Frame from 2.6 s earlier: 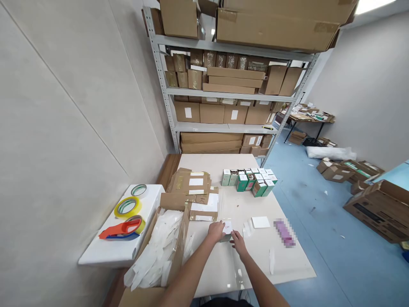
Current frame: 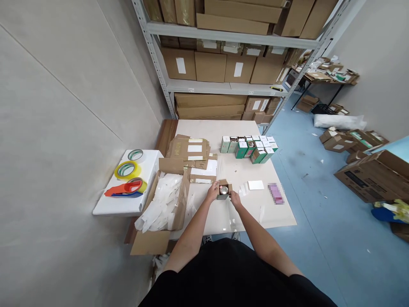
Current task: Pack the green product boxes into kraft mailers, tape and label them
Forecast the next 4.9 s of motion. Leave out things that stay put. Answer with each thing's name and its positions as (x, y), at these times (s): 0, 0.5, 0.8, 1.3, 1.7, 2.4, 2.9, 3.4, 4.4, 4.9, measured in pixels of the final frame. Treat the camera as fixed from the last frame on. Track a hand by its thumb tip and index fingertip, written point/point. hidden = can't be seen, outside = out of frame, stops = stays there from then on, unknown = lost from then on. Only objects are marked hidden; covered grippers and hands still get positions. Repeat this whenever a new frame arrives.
pink tumbler: (224, 190) (224, 190) (222, 191) (224, 184) (227, 168) (233, 173) (244, 170) (243, 170) (234, 169) (232, 171)
left hand: (219, 188)/(220, 183) (226, 198)/(224, 183) (222, 199)/(221, 187) (223, 200)/(221, 186) (218, 189)/(212, 174) (234, 166)/(207, 143) (252, 171)/(223, 142) (253, 168)/(220, 141) (241, 166)/(213, 144) (235, 167)/(220, 146)
right hand: (231, 191)/(227, 194) (227, 191)/(227, 189) (221, 194)/(224, 190) (226, 181)/(230, 175) (230, 163)/(231, 151) (238, 187)/(235, 158) (242, 191)/(250, 160) (243, 190)/(253, 160) (234, 186)/(246, 159) (232, 188)/(241, 162)

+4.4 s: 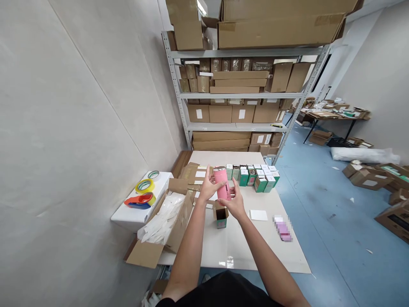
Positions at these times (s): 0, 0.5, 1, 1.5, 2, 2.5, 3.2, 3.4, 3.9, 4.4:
green and white product box: (221, 218) (221, 218) (221, 218) (223, 219) (223, 217) (223, 219) (224, 218) (225, 218) (218, 211) (214, 211)
pink tumbler: (222, 185) (221, 188) (221, 199) (222, 212) (223, 215) hidden hidden hidden hidden hidden
left hand: (225, 181)/(207, 165) (222, 183)/(213, 166) (220, 200)/(222, 190) (224, 214)/(224, 207) (213, 209)/(214, 205) (218, 215)/(220, 209) (221, 220)/(223, 212) (221, 223)/(223, 214) (215, 215)/(216, 203) (203, 210)/(201, 197)
right hand: (219, 199)/(233, 178) (219, 202)/(231, 181) (228, 212)/(230, 199) (226, 212)/(228, 217) (229, 216)/(228, 215) (227, 219)/(228, 213) (229, 220)/(227, 216) (228, 225)/(226, 218) (220, 217)/(219, 208) (211, 210)/(212, 201)

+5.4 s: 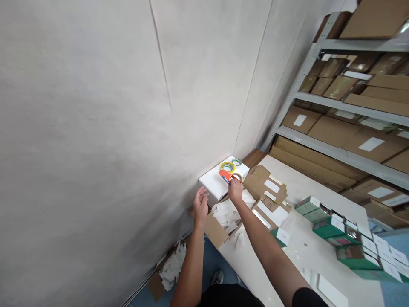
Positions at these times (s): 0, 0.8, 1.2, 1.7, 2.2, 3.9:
orange and blue tape dispenser: (230, 177) (316, 266) outside outside stops
kraft mailer box: (267, 184) (267, 184) (267, 184) (267, 184) (267, 184) (286, 175)
left hand: (207, 193)/(205, 187) (302, 221)/(298, 216) (326, 250)/(319, 243) (328, 243)/(320, 235) (280, 192)/(277, 187) (273, 166)/(274, 164)
right hand: (232, 184)/(229, 183) (322, 282)/(321, 280) outside (348, 295)/(350, 287) (298, 209)/(302, 201) (296, 193)/(298, 196)

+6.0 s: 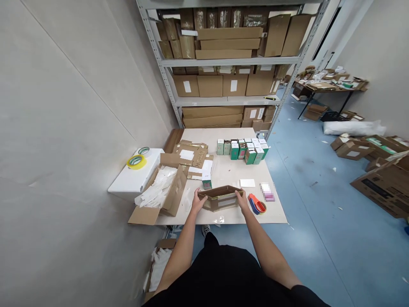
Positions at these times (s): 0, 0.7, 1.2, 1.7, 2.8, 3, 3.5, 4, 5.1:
orange and blue tape dispenser: (257, 205) (257, 205) (257, 205) (257, 205) (257, 205) (257, 205) (257, 205) (255, 204) (252, 184)
right hand: (236, 191)/(239, 188) (235, 200)/(240, 194) (233, 203)/(235, 198) (234, 201)/(236, 197) (233, 201)/(234, 195) (233, 202)/(234, 195) (249, 194)/(251, 185) (255, 206)/(256, 207) (252, 191)/(252, 190)

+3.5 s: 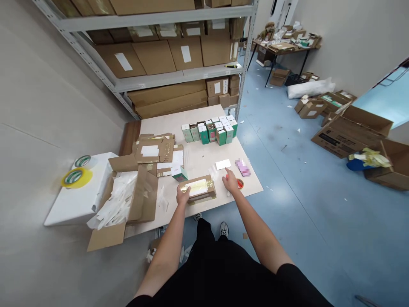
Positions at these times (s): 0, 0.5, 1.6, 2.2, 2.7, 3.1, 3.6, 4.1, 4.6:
orange and blue tape dispenser: (238, 184) (234, 183) (224, 167) (203, 184) (202, 184) (199, 184) (196, 184) (196, 183) (198, 182)
kraft mailer box: (199, 188) (199, 187) (196, 189) (194, 192) (190, 199) stops
left hand: (189, 187)/(181, 185) (189, 187)/(180, 185) (189, 187)/(180, 186) (188, 189)/(179, 185) (185, 195)/(188, 184) (180, 184)/(182, 180) (171, 180)/(171, 178) (173, 184)/(175, 185) (176, 185)/(177, 187)
right hand: (224, 177)/(225, 168) (233, 186)/(234, 186) (224, 176)/(224, 175) (201, 193)/(206, 190) (201, 193)/(206, 190) (202, 192)/(204, 189) (202, 191)/(202, 189) (204, 186)/(204, 185) (199, 181)/(205, 182)

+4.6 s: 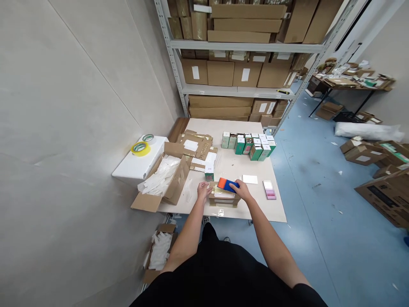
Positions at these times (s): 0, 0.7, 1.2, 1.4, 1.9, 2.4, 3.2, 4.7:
orange and blue tape dispenser: (228, 185) (224, 188) (225, 187) (225, 187) (227, 187) (258, 191) (258, 196) (267, 205)
kraft mailer box: (224, 196) (224, 196) (224, 196) (224, 196) (226, 197) (228, 193) (233, 190) (235, 178)
right hand: (230, 184)/(235, 187) (226, 185)/(231, 187) (227, 185)/(231, 187) (226, 185)/(231, 187) (227, 186)/(234, 187) (258, 189)/(264, 190) (260, 200)/(261, 201) (252, 185)/(251, 184)

